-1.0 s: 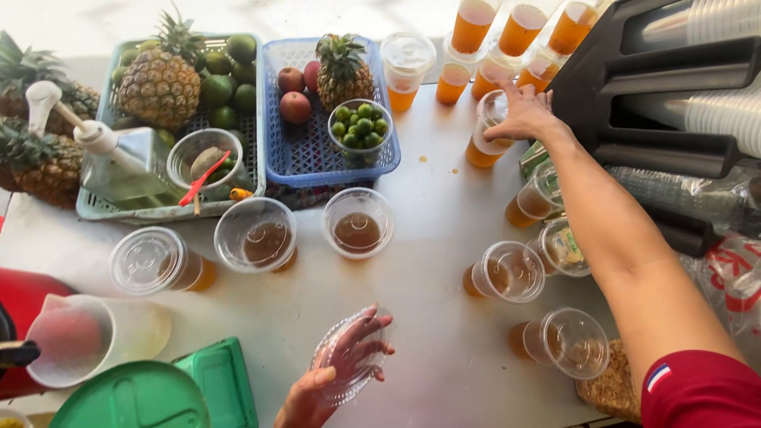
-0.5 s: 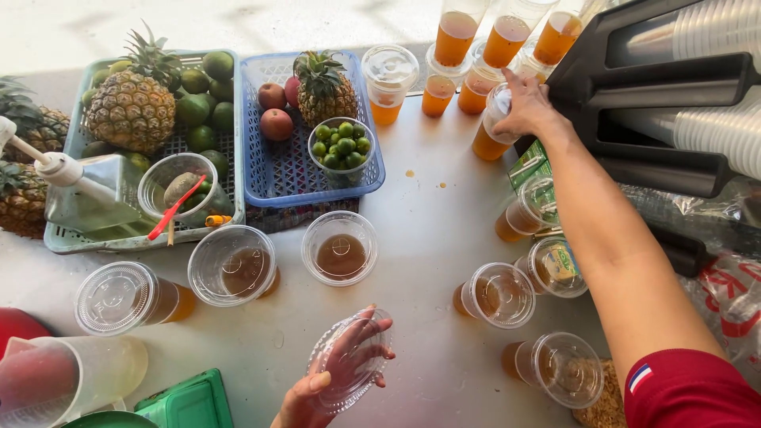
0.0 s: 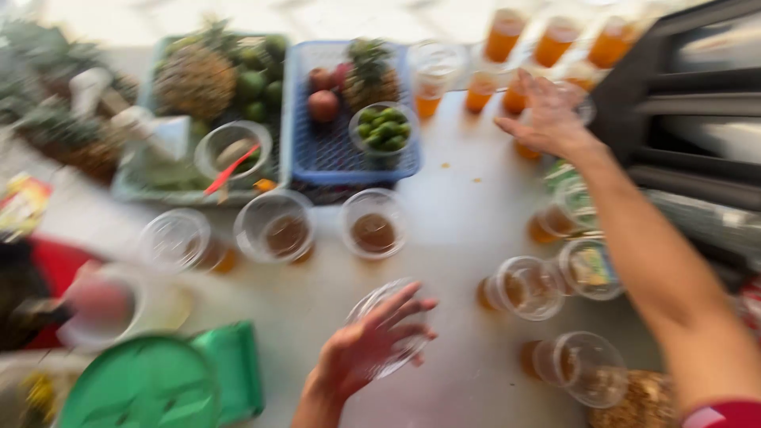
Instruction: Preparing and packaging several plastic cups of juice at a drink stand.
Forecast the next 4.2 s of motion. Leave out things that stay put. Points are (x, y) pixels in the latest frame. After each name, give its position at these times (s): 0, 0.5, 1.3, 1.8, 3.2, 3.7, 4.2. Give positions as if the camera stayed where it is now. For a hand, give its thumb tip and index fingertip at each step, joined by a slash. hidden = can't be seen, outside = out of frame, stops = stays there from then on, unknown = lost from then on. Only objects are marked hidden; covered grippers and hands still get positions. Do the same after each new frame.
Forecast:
clear plastic lids: (388, 329) (443, 344) outside outside hidden hidden hidden
lidded plastic cup of juice: (521, 289) (521, 289) (521, 289) (521, 289) (479, 101) (456, 20) (457, 23)
left hand: (360, 327)/(419, 284) (377, 298)/(469, 310) (480, 335)/(536, 363) (471, 326)/(520, 343) (346, 286)/(343, 286) (349, 287)/(344, 285) (352, 281)/(348, 280)
right hand: (499, 131)/(521, 76) (434, 331)/(419, 277) outside outside (484, 111)/(491, 38) (446, 20)/outside (397, 111)/(410, 75)

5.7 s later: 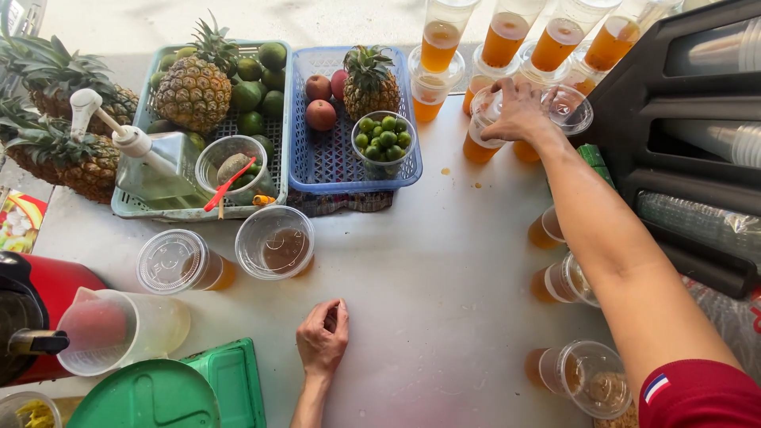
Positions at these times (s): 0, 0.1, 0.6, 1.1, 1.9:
lidded plastic cup of juice: (487, 126) (489, 126) (502, 118) stops
lidded plastic cup of juice: (277, 244) (277, 244) (277, 244) (333, 247) (450, 142)
right hand: (484, 137)/(497, 84) (483, 138)/(498, 85) (397, 173)/(415, 174) (356, 234)/(363, 242) (468, 139)/(462, 146)

